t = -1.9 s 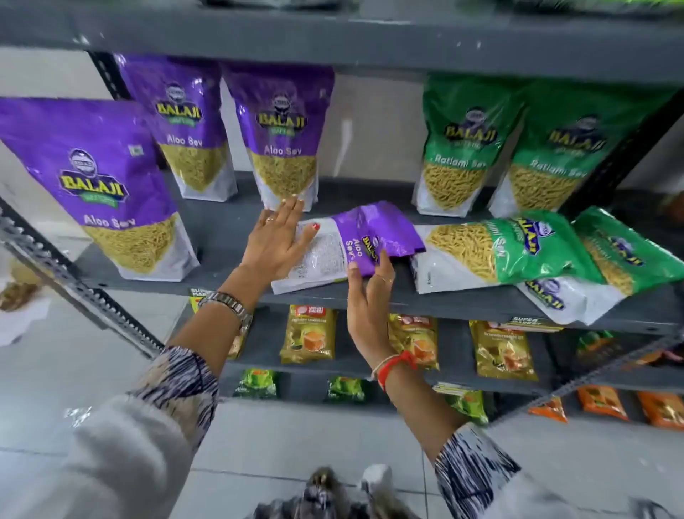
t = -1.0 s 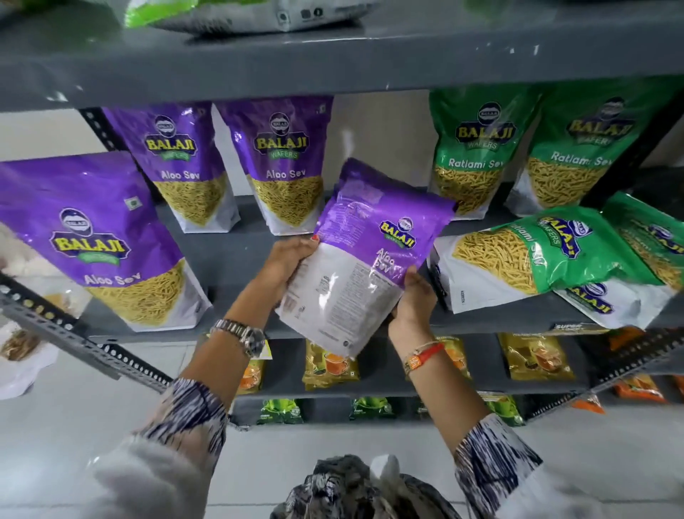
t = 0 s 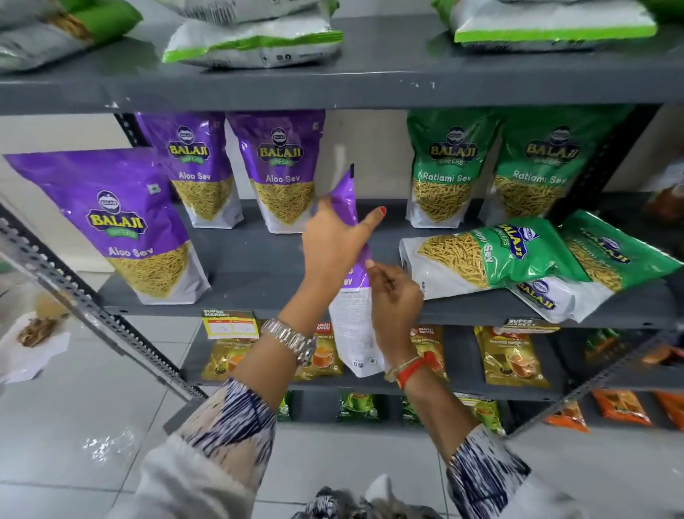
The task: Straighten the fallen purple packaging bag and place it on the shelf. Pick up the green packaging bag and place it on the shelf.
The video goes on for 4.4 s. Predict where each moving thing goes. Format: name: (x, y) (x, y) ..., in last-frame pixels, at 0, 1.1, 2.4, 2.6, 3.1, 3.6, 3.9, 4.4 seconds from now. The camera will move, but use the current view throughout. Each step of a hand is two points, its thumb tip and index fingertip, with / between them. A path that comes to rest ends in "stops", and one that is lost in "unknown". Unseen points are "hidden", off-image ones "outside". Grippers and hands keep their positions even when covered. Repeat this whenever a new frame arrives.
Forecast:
purple Balaji Aloo Sev bag: (353, 270) (360, 252) (254, 234) (246, 231) stops
green Balaji Ratlami Sev bag: (488, 258) (488, 258) (488, 258) (488, 258) (488, 258) (479, 258) (487, 254) (506, 258)
left hand: (382, 205)/(342, 208) (310, 204)/(317, 206) (252, 279)/(237, 251) (247, 277)/(226, 251) (290, 296)/(281, 288) (457, 220)/(434, 225) (469, 245)/(455, 258) (496, 313)/(468, 284)
right hand: (371, 266)/(365, 266) (376, 274)/(377, 265) (262, 251)/(274, 236) (250, 246)/(265, 233) (373, 258)/(384, 249) (451, 252)/(463, 281) (459, 270)/(479, 279) (521, 298)/(513, 284)

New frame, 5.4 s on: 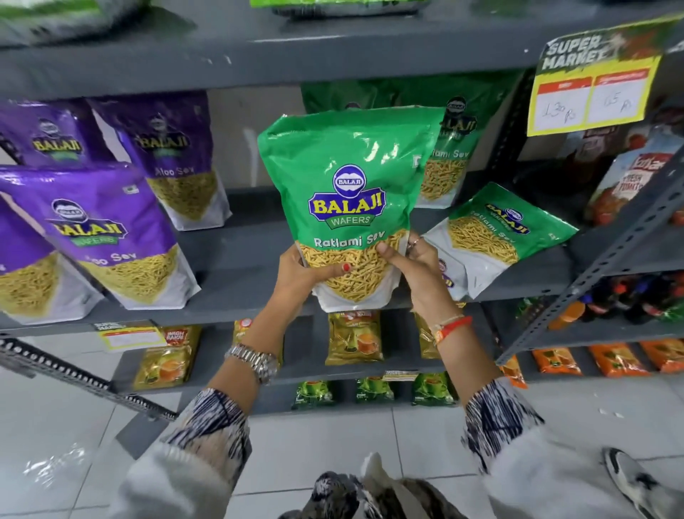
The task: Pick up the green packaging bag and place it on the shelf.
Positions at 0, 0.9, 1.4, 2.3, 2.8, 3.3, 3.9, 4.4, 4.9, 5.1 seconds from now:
green Balaji Ratlami Sev bag: (351, 210) (349, 193) stops
green Balaji Ratlami Sev bag: (492, 238) (492, 238) (482, 241) (506, 268) (500, 269) (492, 209) (479, 195) (494, 194) (484, 195) (486, 194)
left hand: (347, 272)/(330, 248) (348, 232)/(317, 229) (465, 219)/(444, 231) (483, 336)/(472, 310) (473, 350)/(464, 318) (462, 271)/(448, 246) (455, 250)/(443, 229) (478, 251)/(454, 223) (461, 257)/(435, 227) (462, 259)/(431, 225)
right hand: (378, 251)/(381, 237) (472, 238)/(484, 228) (487, 246)/(482, 267) (547, 308)/(550, 304) (546, 327)/(545, 309) (519, 249)/(518, 235) (502, 226)/(501, 215) (515, 223)/(521, 212) (499, 229)/(506, 217) (503, 231)/(513, 221)

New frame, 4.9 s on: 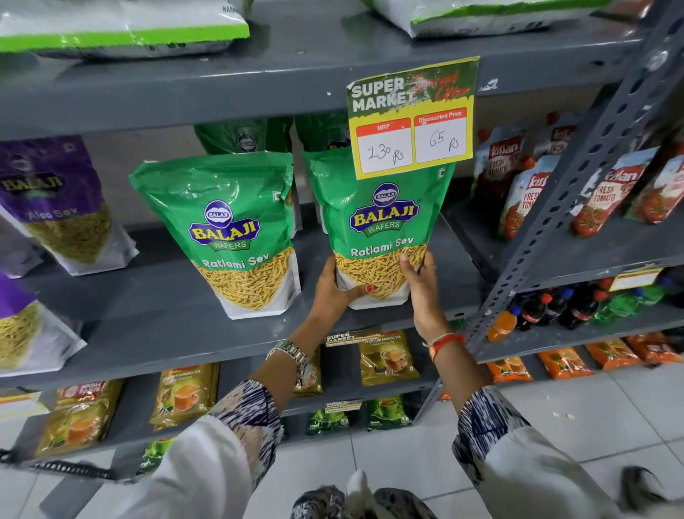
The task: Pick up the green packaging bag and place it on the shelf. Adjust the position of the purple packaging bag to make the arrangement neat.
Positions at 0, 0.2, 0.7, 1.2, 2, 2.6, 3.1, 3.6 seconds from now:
purple Balaji Aloo Sev bag: (29, 326) (29, 326) (29, 326) (29, 326) (29, 326) outside outside outside
green Balaji Ratlami Sev bag: (228, 234) (228, 234) (228, 234) (241, 239) (257, 241) stops
left hand: (369, 289)/(345, 258) (369, 291)/(340, 256) (204, 274)/(184, 275) (219, 273)/(220, 265) (74, 355)/(84, 344) outside outside outside
right hand: (401, 258)/(412, 244) (404, 261)/(417, 247) (289, 292)/(308, 272) (280, 268)/(305, 261) (193, 348)/(203, 333) (7, 325)/(47, 312) (28, 312)/(57, 307) outside

